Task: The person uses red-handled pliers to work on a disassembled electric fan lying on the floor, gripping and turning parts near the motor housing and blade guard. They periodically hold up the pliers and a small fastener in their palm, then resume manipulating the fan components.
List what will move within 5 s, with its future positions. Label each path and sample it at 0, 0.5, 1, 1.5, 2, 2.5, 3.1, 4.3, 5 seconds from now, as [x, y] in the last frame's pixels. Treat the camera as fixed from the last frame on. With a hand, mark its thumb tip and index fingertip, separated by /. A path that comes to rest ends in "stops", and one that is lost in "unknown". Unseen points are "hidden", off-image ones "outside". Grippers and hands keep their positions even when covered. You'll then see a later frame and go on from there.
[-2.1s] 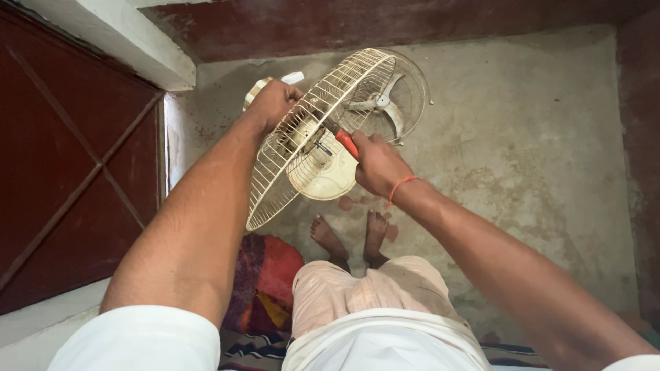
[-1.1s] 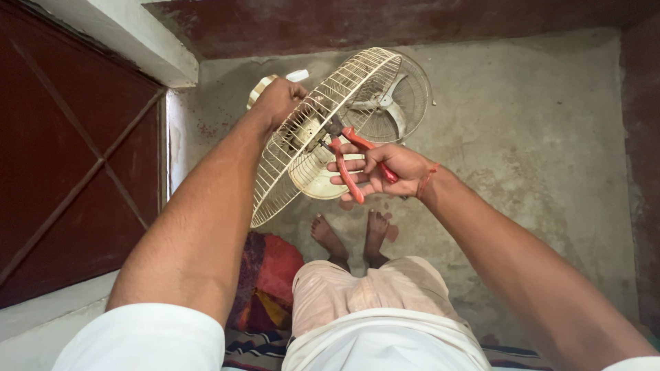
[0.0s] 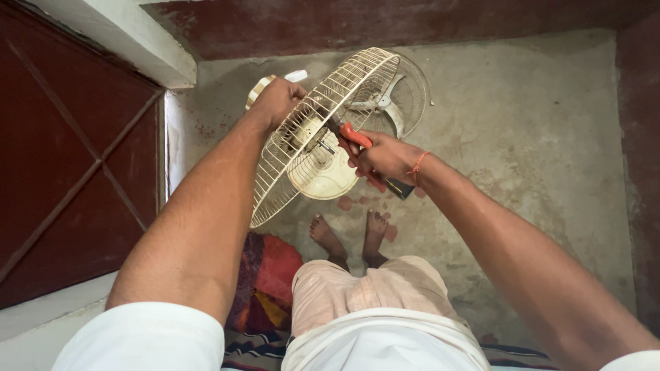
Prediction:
red-handled pliers: [351, 140] [350, 135] [356, 156] [347, 150] [353, 140] [356, 143] [352, 152] [353, 136] [355, 154]
right hand: [362, 169]/[348, 155] [357, 159]/[355, 132] [372, 176]/[346, 156] [357, 161]/[337, 149] [359, 164]/[356, 158] [375, 164]/[355, 150] [373, 172]/[339, 150] [373, 156]/[362, 141] [371, 172]/[346, 155]

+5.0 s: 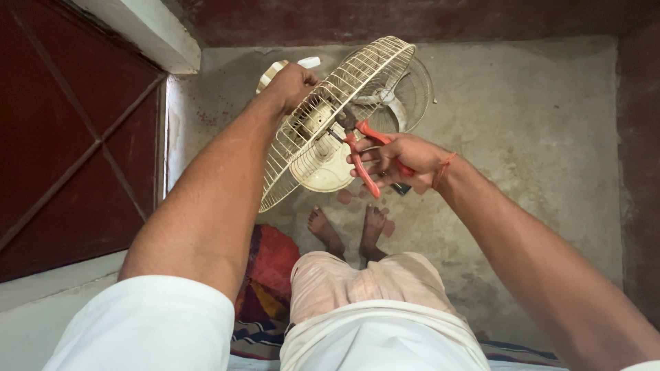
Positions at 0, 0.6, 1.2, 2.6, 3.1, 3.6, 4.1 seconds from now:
red-handled pliers: [362, 142] [358, 141] [360, 137] [356, 142] [358, 135] [364, 125] [365, 141]
right hand: [378, 161]/[353, 144] [376, 163]/[345, 142] [361, 154]/[347, 137] [378, 168]/[342, 142] [364, 157]/[351, 143] [384, 148]/[371, 123] [378, 156]/[360, 146]

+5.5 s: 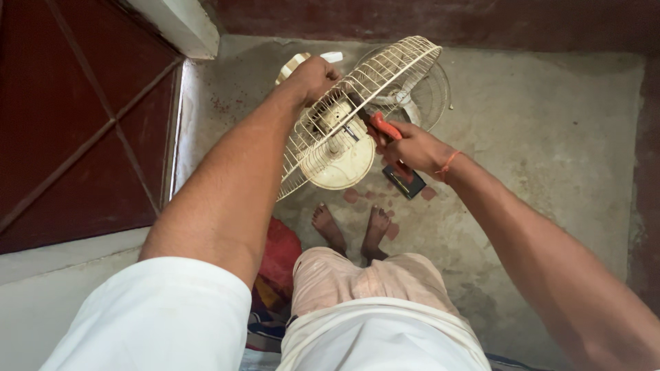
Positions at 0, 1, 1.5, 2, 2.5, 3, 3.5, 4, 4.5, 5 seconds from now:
red-handled pliers: [382, 128] [388, 155] [410, 142] [397, 151] [377, 188] [222, 73] [319, 59] [320, 72] [325, 69] [325, 70]
left hand: [346, 88]/[338, 87] [340, 79]/[340, 91] [366, 73]/[374, 98] [406, 133]/[431, 120] [383, 186]/[404, 138] [243, 60]/[264, 43] [329, 74]/[326, 81] [333, 92]/[334, 88] [340, 97]/[340, 91] [338, 101]/[337, 89]
right hand: [387, 156]/[380, 146] [390, 182]/[383, 174] [417, 173]/[406, 161] [456, 121]/[411, 143] [513, 120]/[424, 99] [465, 102]/[383, 92] [367, 96]/[361, 100] [360, 94]/[354, 103] [353, 92]/[350, 96] [351, 95]/[349, 95]

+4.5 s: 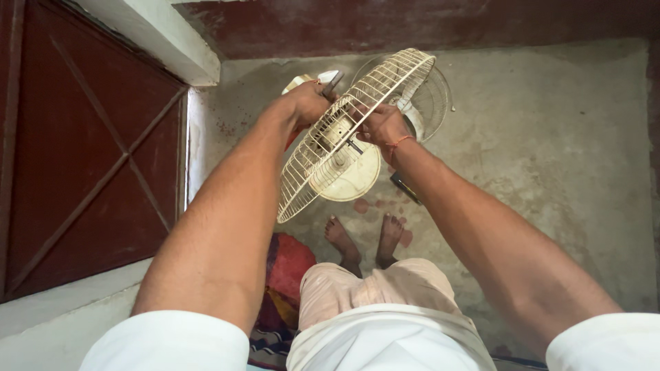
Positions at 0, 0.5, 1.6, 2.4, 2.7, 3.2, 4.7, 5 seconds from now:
red-handled pliers: [324, 91] [324, 92] [324, 91] [254, 103] [381, 163] [415, 183] [480, 172] [503, 184]
small metal nut: hidden hidden hidden [439, 99] [456, 111] [474, 137] [516, 110] [532, 117]
left hand: [341, 116]/[340, 110] [339, 120]/[337, 108] [339, 120]/[337, 109] [261, 81]/[306, 39] [382, 141]/[421, 88] [396, 157]/[442, 121] [431, 144]/[491, 100] [449, 166]/[506, 112]
right hand: [353, 109]/[350, 113] [351, 112]/[349, 112] [359, 111]/[354, 111] [515, 89]/[441, 78] [579, 115]/[458, 89] [606, 138]/[472, 117] [628, 81]/[513, 95] [643, 73]/[528, 105]

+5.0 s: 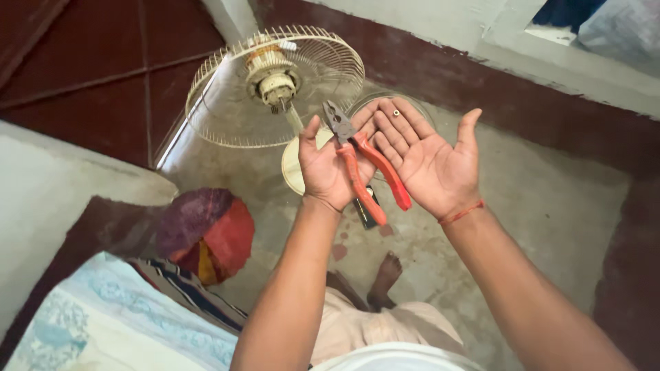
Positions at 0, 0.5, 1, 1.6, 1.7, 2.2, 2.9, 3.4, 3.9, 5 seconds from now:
red-handled pliers: [357, 157] [370, 185] [380, 187] [363, 184] [357, 185] [352, 196] [353, 207] [356, 213] [358, 220] [356, 212]
small metal nut: [396, 112] [406, 137] [409, 135] [377, 148] [372, 151] [362, 171] [362, 185] [366, 192] hidden hidden
left hand: [312, 115]/[378, 101] [319, 148]/[389, 129] [327, 153]/[391, 128] [322, 171]/[364, 145] [320, 169]/[358, 144] [327, 188]/[353, 169] [330, 198]/[354, 181] [334, 202]/[356, 189] [339, 208]/[358, 199] [334, 203]/[356, 186]
right hand: [483, 108]/[393, 100] [501, 131]/[406, 124] [495, 117]/[405, 122] [434, 129]/[373, 138] [423, 133]/[368, 142] [397, 160]/[360, 166] [385, 174]/[358, 178] [378, 184]/[362, 185] [382, 188]/[370, 196] [401, 177]/[368, 177]

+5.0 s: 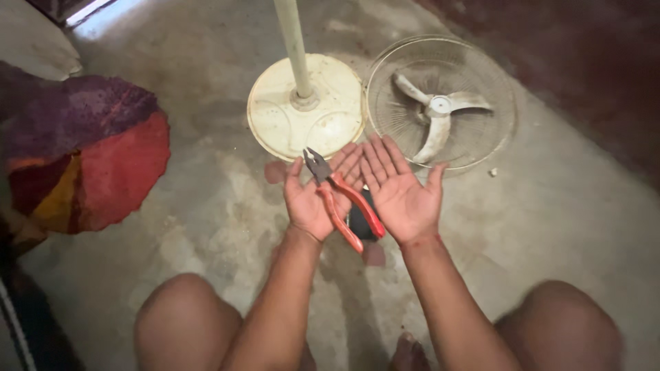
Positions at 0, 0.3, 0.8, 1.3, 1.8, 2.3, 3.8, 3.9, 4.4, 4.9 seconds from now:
red-handled pliers: [336, 194] [335, 173] hidden hidden hidden outside outside outside outside outside
left hand: [298, 156]/[355, 145] [272, 111]/[359, 99] unknown
right hand: [448, 157]/[384, 136] [510, 112]/[415, 81] unknown

